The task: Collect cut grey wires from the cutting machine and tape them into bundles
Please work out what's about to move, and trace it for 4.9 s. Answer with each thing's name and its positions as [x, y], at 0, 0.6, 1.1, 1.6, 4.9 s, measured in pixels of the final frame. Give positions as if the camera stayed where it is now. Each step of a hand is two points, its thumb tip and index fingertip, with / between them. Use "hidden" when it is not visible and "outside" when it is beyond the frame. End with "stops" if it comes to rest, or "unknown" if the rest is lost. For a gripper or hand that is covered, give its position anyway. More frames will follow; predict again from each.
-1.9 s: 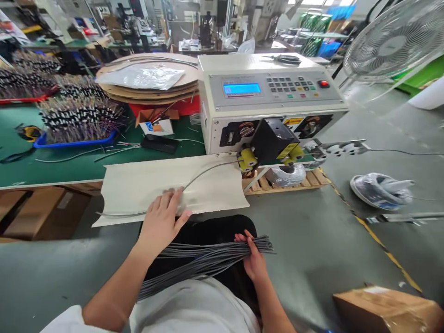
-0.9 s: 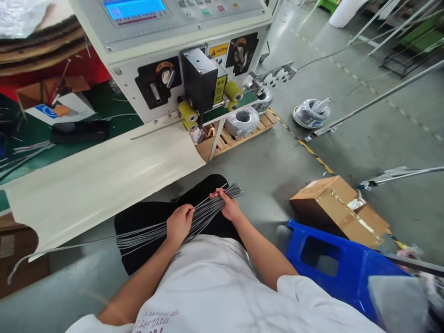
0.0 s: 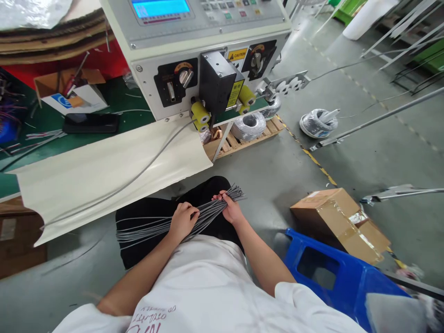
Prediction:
bundle of grey wires: [191, 220] [181, 227] [184, 224] [181, 226] [197, 221]
cut grey wire: [125, 186] [125, 186] [126, 191] [132, 213] hidden
left hand: [198, 212]/[198, 212] [164, 224]/[162, 229] [168, 178]/[159, 159] [163, 202]/[161, 196] [193, 212]/[194, 208]

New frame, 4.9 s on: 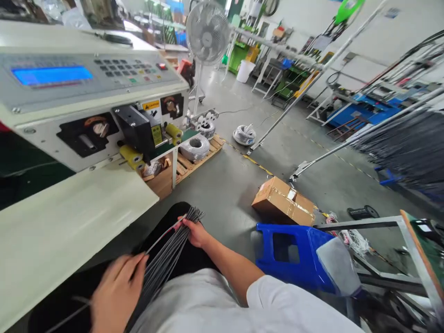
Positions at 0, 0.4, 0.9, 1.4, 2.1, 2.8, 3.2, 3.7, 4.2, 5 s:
bundle of grey wires: [161, 264] [140, 285] [157, 274] [151, 273] [151, 268] [151, 273] [148, 276] [146, 277] [141, 282] [136, 289]
cut grey wire: [128, 271] [73, 303] hidden hidden hidden hidden hidden hidden hidden hidden
cut grey wire: hidden [42, 246] [42, 246] [42, 246] [0, 295] [83, 309] outside [87, 302] hidden hidden
cut grey wire: hidden hidden hidden hidden hidden hidden [36, 233] [36, 233] [36, 233] outside
left hand: [151, 257]/[152, 250] [171, 243]/[171, 242] [152, 254]/[152, 255] [134, 256]/[140, 247] [88, 228]/[61, 212] [142, 264]/[142, 262] [153, 267]/[154, 268] [141, 273]/[140, 269] [89, 314]/[86, 331] [88, 231]/[51, 214]

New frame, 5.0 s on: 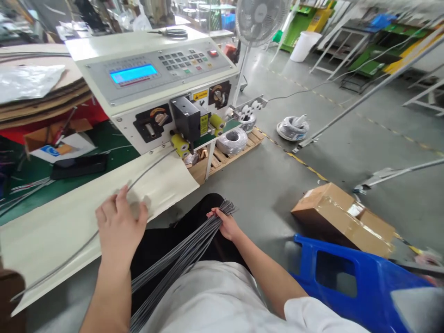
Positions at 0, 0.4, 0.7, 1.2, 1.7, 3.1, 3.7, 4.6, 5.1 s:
bundle of grey wires: [173, 261] [174, 261] [183, 252] [183, 254] [183, 255] [183, 251] [183, 254] [183, 250] [183, 253]
cut grey wire: [104, 224] [113, 239] [128, 267] [110, 290] [107, 291] hidden hidden hidden hidden
cut grey wire: hidden hidden hidden [151, 156] [151, 156] [122, 222] [139, 255] [110, 273] hidden
left hand: [145, 205]/[125, 187] [142, 227]/[135, 223] [175, 246]/[177, 237] [181, 252]/[185, 243] [161, 250]/[161, 251] [147, 212]/[129, 195] [173, 233]/[174, 226] [197, 234]/[198, 230] unknown

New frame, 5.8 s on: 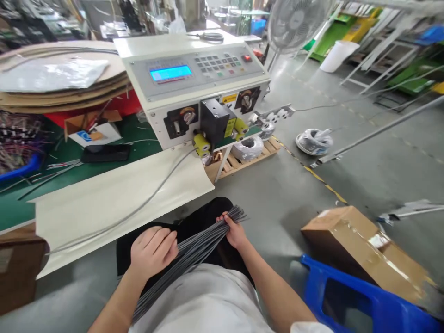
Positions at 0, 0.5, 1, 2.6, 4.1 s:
bundle of grey wires: [184, 257] [187, 252] [193, 247] [187, 251] [187, 252]
cut grey wire: [132, 214] [131, 217] [139, 251] hidden hidden
cut grey wire: hidden hidden hidden [139, 194] [119, 262]
left hand: [171, 238]/[176, 234] [169, 196]/[155, 178] [196, 233]/[195, 232] [162, 248]/[160, 252] [197, 242]/[195, 243]

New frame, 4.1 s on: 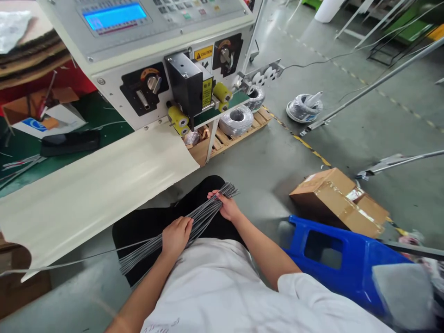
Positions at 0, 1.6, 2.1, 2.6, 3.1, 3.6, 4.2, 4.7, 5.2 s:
cut grey wire: hidden [99, 200] [99, 200] [97, 214] [129, 241] [134, 238] hidden hidden hidden
cut grey wire: hidden hidden hidden hidden hidden [124, 174] [124, 174] [124, 174] [107, 202]
left hand: [191, 221]/[190, 222] [148, 238]/[149, 239] [145, 194]/[144, 184] [145, 196]/[122, 178] [189, 218]/[189, 217] [196, 215]/[195, 220] unknown

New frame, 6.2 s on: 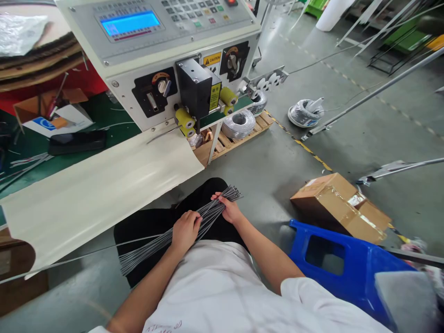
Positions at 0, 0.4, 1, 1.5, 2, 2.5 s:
cut grey wire: [118, 245] [147, 237] hidden hidden hidden hidden
cut grey wire: [162, 134] [162, 134] [162, 134] [162, 134] [125, 205] [131, 229]
left hand: [198, 217]/[199, 220] [186, 219]/[184, 220] [171, 227]/[167, 235] [172, 197]/[172, 185] [162, 179]/[140, 159] [164, 205]/[162, 204]

